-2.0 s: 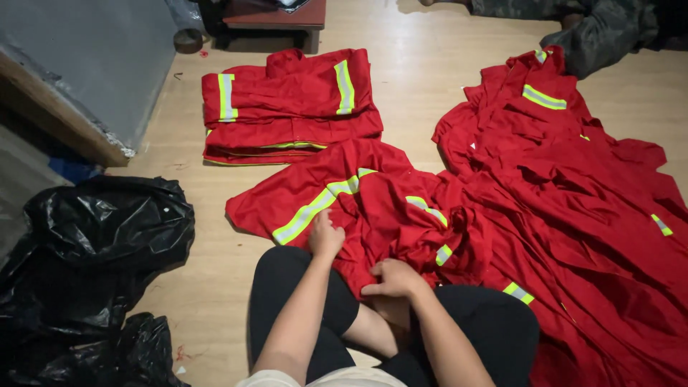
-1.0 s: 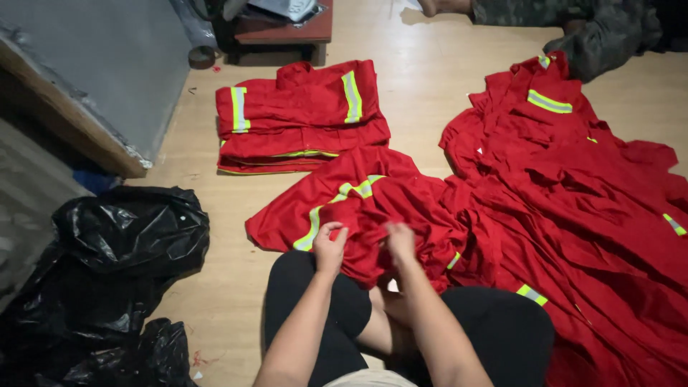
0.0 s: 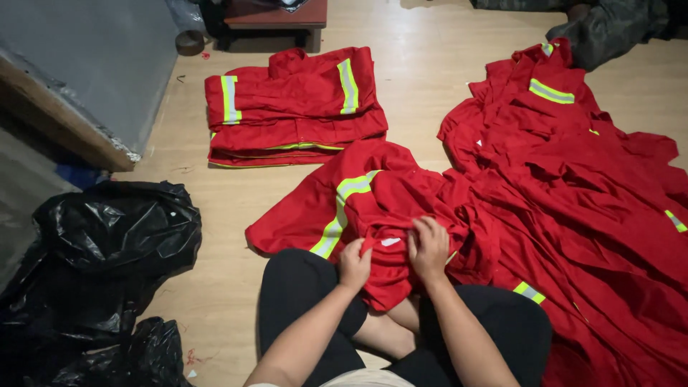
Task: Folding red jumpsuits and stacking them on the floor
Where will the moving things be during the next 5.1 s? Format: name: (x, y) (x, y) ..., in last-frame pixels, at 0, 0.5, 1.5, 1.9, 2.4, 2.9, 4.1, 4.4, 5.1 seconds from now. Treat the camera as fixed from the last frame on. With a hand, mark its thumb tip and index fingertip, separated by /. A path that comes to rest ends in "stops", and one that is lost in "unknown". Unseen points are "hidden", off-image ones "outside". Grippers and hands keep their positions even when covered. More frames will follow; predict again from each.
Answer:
left hand: (372, 247)/(368, 240) (394, 269)/(378, 272) (374, 242)/(370, 238) (370, 233)/(362, 233) (361, 223)/(352, 210) (369, 248)/(372, 247) (354, 220)/(358, 220) (327, 198)/(333, 183) (377, 248)/(369, 240)
right hand: (409, 236)/(411, 221) (418, 226)/(416, 231) (384, 251)/(380, 254) (383, 251)/(383, 254) (426, 223)/(424, 227) (385, 246)/(387, 252) (426, 216)/(418, 212) (429, 215)/(423, 208) (410, 223)/(407, 220)

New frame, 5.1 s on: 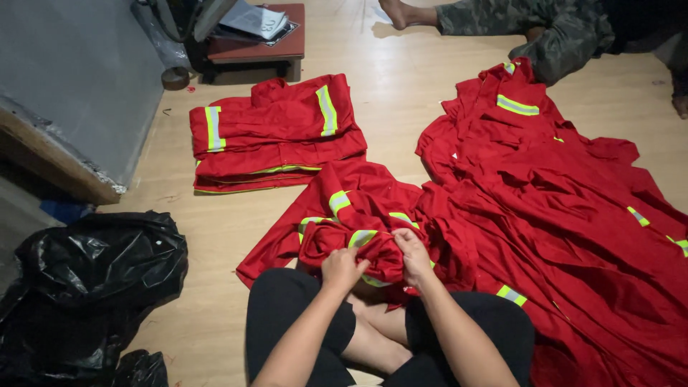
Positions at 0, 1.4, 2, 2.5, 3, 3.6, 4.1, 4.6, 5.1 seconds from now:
left hand: (366, 262)/(358, 255) (336, 247)/(346, 244) (336, 238)/(340, 226) (376, 238)/(372, 237) (371, 238)/(372, 247) (364, 276)/(357, 233) (334, 248)/(333, 223) (376, 247)/(375, 242) (363, 233)/(363, 228)
right hand: (396, 235)/(394, 232) (397, 242)/(392, 244) (432, 223)/(428, 223) (389, 248)/(391, 240) (385, 244)/(394, 248) (394, 245)/(395, 244) (395, 254)/(401, 250) (384, 251)/(387, 238) (409, 230)/(404, 235)

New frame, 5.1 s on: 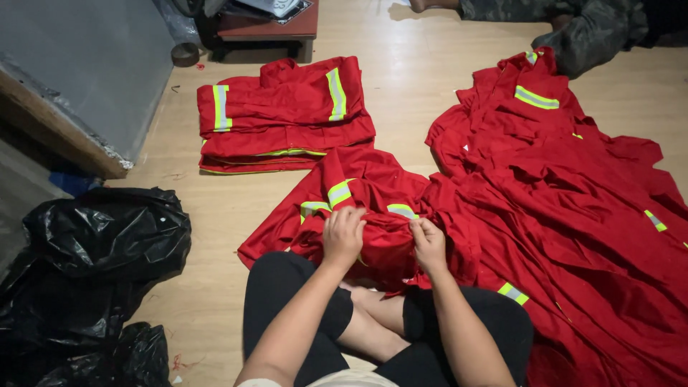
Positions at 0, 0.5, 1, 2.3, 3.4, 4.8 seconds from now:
left hand: (367, 223)/(367, 218) (386, 248)/(380, 255) (384, 247)/(380, 246) (348, 248)/(352, 240) (377, 245)/(372, 246) (365, 235)/(368, 230)
right hand: (414, 223)/(409, 227) (401, 230)/(395, 235) (404, 226)/(402, 231) (389, 241)/(392, 244) (383, 244)/(380, 236) (379, 244)/(380, 245)

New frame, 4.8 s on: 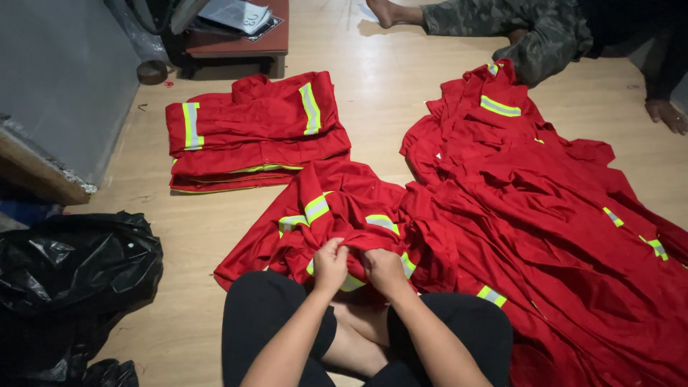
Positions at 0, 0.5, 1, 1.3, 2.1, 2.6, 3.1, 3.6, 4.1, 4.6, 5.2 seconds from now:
left hand: (347, 248)/(350, 242) (360, 277)/(356, 235) (296, 242)/(305, 238) (315, 249)/(316, 226) (369, 249)/(375, 238) (348, 247)/(349, 240) (336, 244)/(338, 240) (343, 247)/(348, 250) (337, 244)/(343, 244) (337, 245)/(339, 239) (355, 250)/(350, 226)
right hand: (361, 256)/(363, 257) (373, 250)/(371, 251) (427, 224)/(431, 222) (442, 215)/(441, 212) (389, 237)/(391, 240) (436, 215)/(431, 228) (382, 237)/(382, 236) (389, 232)/(391, 224) (402, 226)/(405, 218) (383, 234)/(392, 225) (360, 260)/(359, 233)

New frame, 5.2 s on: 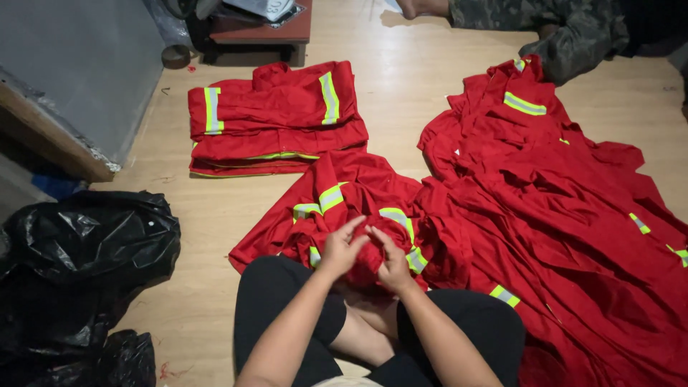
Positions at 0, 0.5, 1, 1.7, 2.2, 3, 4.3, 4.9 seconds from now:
left hand: (368, 241)/(365, 217) (347, 227)/(343, 216) (352, 230)/(343, 220) (358, 248)/(354, 240) (357, 258)/(353, 249) (354, 252)/(352, 247) (358, 244)/(354, 240) (361, 249)/(358, 242)
right hand: (373, 252)/(373, 225) (363, 253)/(368, 235) (351, 268)/(345, 263) (361, 255)/(356, 253) (352, 265)/(353, 261) (354, 267)/(352, 260) (362, 254)/(361, 245) (360, 256)/(358, 252)

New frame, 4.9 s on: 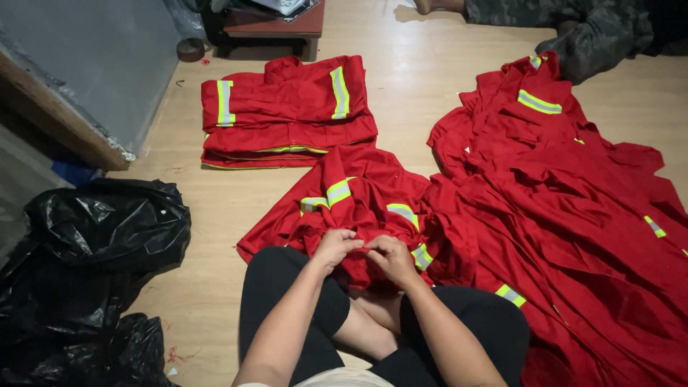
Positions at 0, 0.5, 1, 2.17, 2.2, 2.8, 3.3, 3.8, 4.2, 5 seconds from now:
left hand: (367, 245)/(364, 238) (367, 245)/(363, 240) (362, 244)/(364, 241) (358, 260)/(366, 239) (359, 260)/(367, 239) (361, 258)/(364, 222) (363, 259)/(359, 217) (359, 261)/(350, 218) (358, 256)/(344, 219) (359, 253)/(345, 226)

